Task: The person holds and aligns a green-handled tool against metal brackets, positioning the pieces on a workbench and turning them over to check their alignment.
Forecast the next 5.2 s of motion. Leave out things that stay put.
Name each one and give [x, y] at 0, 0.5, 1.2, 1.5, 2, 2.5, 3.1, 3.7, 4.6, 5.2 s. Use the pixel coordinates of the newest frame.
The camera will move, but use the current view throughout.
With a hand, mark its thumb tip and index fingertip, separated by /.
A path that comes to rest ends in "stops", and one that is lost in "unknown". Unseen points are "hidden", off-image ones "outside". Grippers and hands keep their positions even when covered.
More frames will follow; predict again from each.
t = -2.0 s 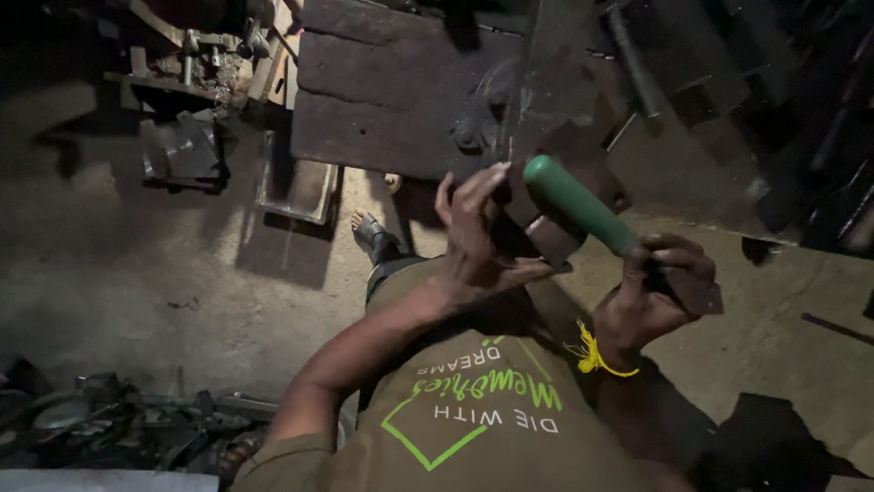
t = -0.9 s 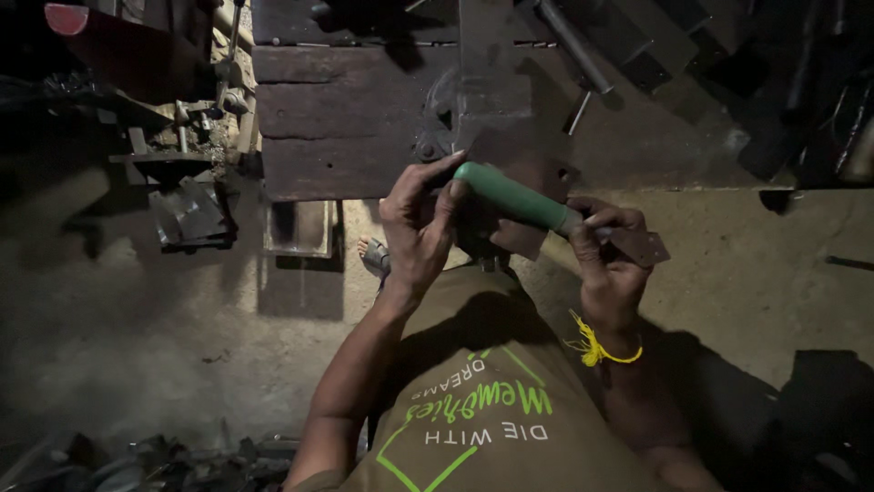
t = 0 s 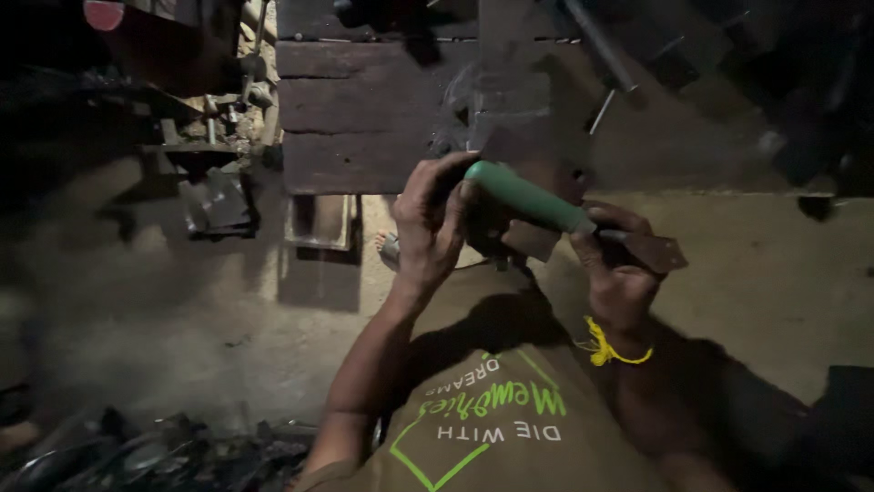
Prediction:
green-handled tool with bent shank and blade: [560, 215] [551, 215] [544, 216] [531, 233] [532, 234] [531, 239] [539, 246] [536, 233] [590, 247] [609, 239]
large rusty slotted metal bracket: [527, 197] [510, 193] [508, 201] [517, 202] [523, 206] [517, 204] [536, 199] [547, 208] [562, 253] [579, 244]
left hand: [471, 180]/[470, 154] [470, 190]/[456, 155] [527, 258]/[458, 178] [492, 265]/[499, 153] [516, 262]/[510, 155] [500, 259]/[503, 146] [520, 273]/[491, 194] [543, 240]/[506, 183] [562, 301]/[512, 194] [575, 294]/[520, 192]
right hand: [580, 231]/[595, 216] [559, 238]/[579, 221] [559, 249]/[582, 204] [545, 249]/[541, 221] [534, 263]/[521, 253] [529, 244]/[521, 245] [535, 252]/[569, 170] [525, 248]/[562, 185] [583, 253]/[581, 223] [624, 238]/[621, 196]

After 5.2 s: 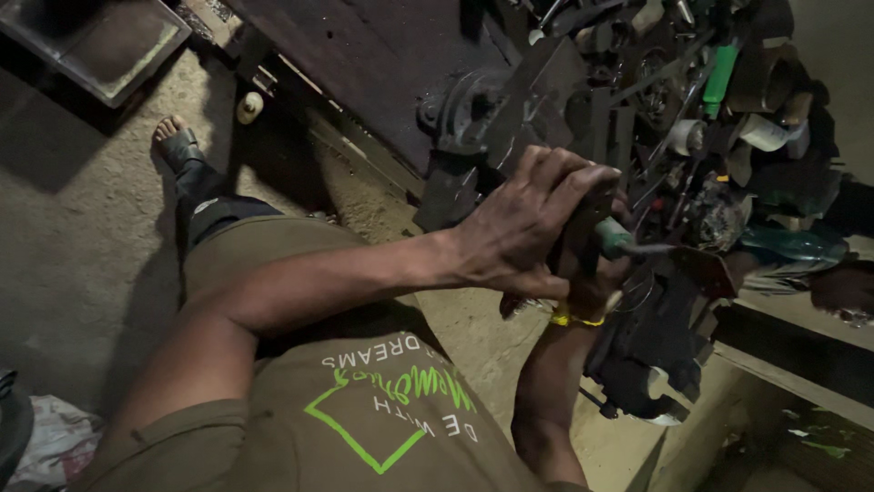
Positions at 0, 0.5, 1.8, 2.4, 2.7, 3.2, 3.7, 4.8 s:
left hand: [578, 282]/[607, 171] [572, 274]/[610, 166] [571, 283]/[617, 169] [581, 296]/[623, 169] [586, 300]/[624, 174] [579, 297]/[629, 182] [573, 296]/[627, 180] [576, 300]/[620, 183]
right hand: [609, 241]/[608, 203] [609, 235]/[607, 193] [612, 238]/[612, 198] [605, 231]/[604, 193] [611, 233]/[613, 197] [601, 235]/[606, 201] [593, 234]/[601, 203] [590, 241]/[604, 212]

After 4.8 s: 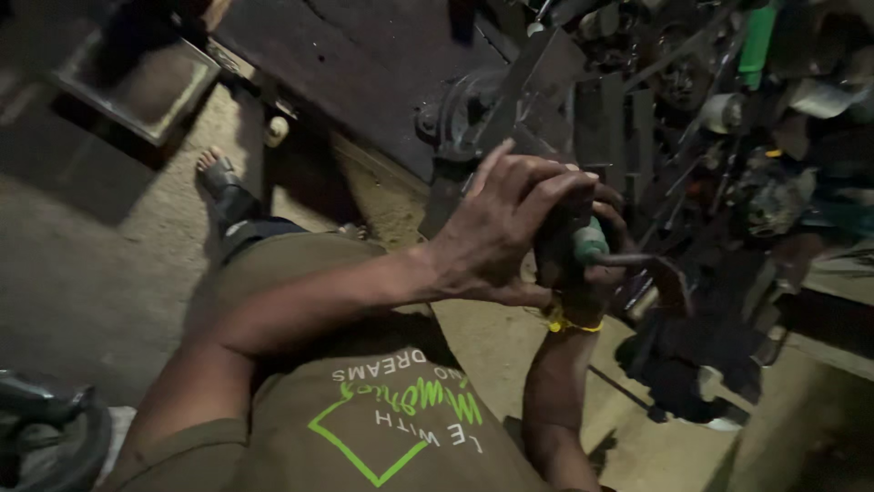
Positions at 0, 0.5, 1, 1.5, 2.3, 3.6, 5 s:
green-handled tool with bent shank and blade: [594, 250] [527, 237] [539, 234] [562, 232] [579, 222] [594, 219] [572, 232]
large rusty slotted metal bracket: [563, 238] [547, 209] [550, 194] [548, 191] [576, 178] [564, 199] [540, 209]
left hand: [562, 299]/[582, 180] [513, 234]/[511, 176] [497, 229]/[489, 200] [526, 246]/[520, 216] [566, 152]/[600, 98] [519, 221]/[537, 177] [499, 243]/[509, 195]
right hand: [576, 239]/[587, 209] [543, 237]/[575, 218] [567, 223]/[616, 189] [589, 192]/[607, 174] [520, 262]/[569, 203] [603, 238]/[601, 222] [567, 266]/[591, 231]

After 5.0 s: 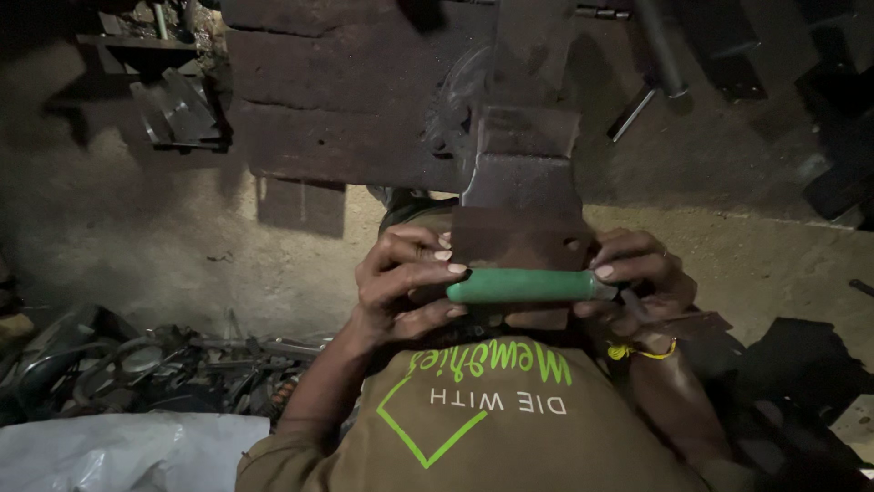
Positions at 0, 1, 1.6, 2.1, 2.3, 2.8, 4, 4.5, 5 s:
green-handled tool with bent shank and blade: [567, 286] [565, 298] [563, 293] [553, 280] [553, 278] [547, 281] [554, 294] [556, 305] [552, 301]
left hand: [467, 313]/[457, 269] [475, 311]/[468, 268] [469, 296]/[457, 263] [450, 293]/[435, 260] [451, 293]/[435, 259] [449, 296]/[437, 260] [476, 291]/[466, 256] [477, 301]/[465, 263] [471, 302]/[456, 264]
right hand: [580, 319]/[607, 275] [603, 308]/[624, 277] [579, 309]/[602, 303] [584, 297]/[619, 272] [582, 294]/[612, 271] [579, 297]/[602, 272] [609, 302]/[635, 303] [591, 304]/[616, 276] [586, 287]/[609, 268]

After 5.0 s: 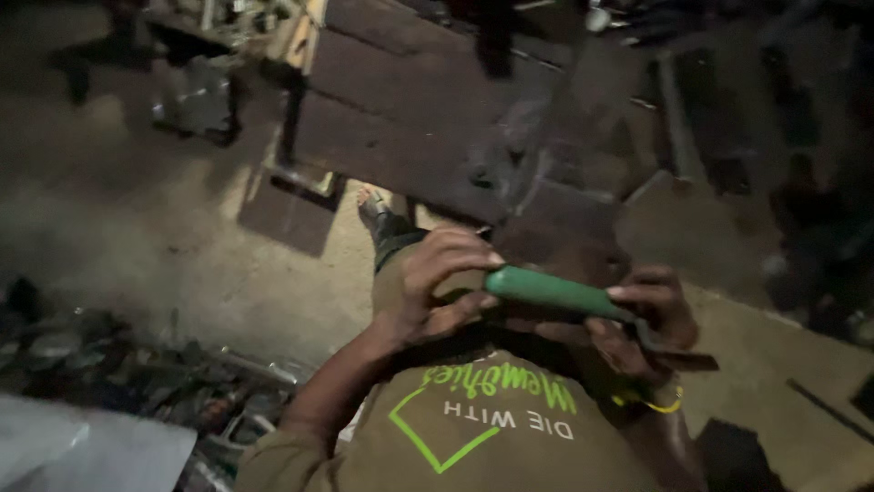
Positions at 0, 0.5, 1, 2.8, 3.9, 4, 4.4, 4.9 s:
green-handled tool with bent shank and blade: [587, 299] [577, 304] [585, 307] [691, 410] [641, 296] stops
small notched metal block with holes: hidden hidden hidden [495, 0] [426, 192] [430, 197] [438, 201] [409, 212]
left hand: [495, 299]/[493, 259] [484, 305]/[483, 264] [487, 296]/[487, 257] [484, 67]/outside [440, 235]/[395, 169] [444, 239]/[401, 176] [378, 179]/[384, 139] [366, 156]/[419, 147]
right hand: [596, 303]/[620, 288] [576, 326]/[599, 296] [591, 325]/[612, 295] [679, 388]/[721, 366] [443, 244]/[455, 208] [439, 221]/[437, 206] [439, 223]/[456, 197] [405, 232]/[433, 221]

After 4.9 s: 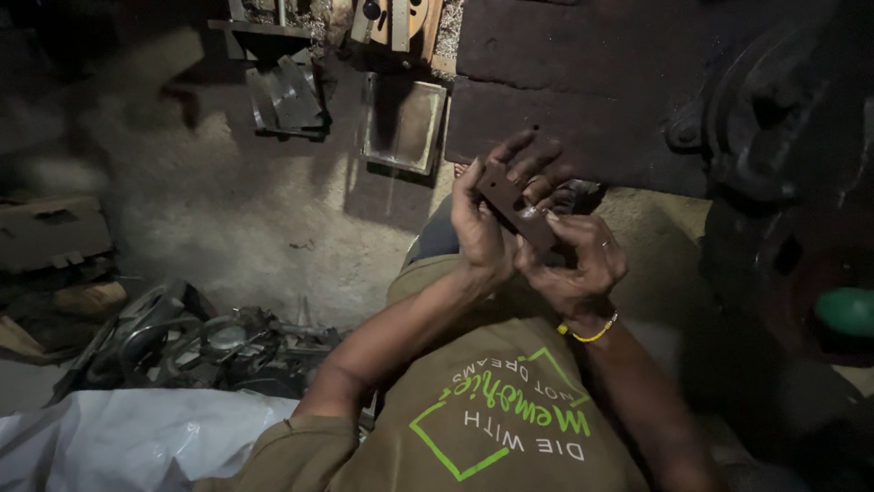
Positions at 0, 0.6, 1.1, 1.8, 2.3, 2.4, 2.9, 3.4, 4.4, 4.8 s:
green-handled tool with bent shank and blade: [852, 312] [852, 312] [808, 220] [764, 249] [750, 293] [707, 287] [675, 274] [660, 287] [682, 295] [670, 300]
small notched metal block with holes: [518, 209] [472, 209] [507, 206] [522, 216] [544, 229] [550, 236] [568, 251] [570, 250] [568, 263] [565, 264]
left hand: [471, 157]/[529, 138] [448, 154]/[491, 164] [494, 156]/[540, 164] [506, 160]/[534, 182] [522, 165]/[546, 196] [527, 168]/[553, 199] [549, 184]/[577, 212] [549, 189]/[576, 221] [549, 196]/[574, 230] [548, 198]/[574, 230]
right hand: [522, 236]/[553, 221] [675, 363]/[707, 348] [852, 285]/outside [785, 260]/[802, 252] [827, 318]/[840, 291] [754, 306]/[779, 285] [717, 285]/[736, 272] [691, 297]/[729, 293] [722, 301]/[746, 299] [700, 317]/[731, 306]

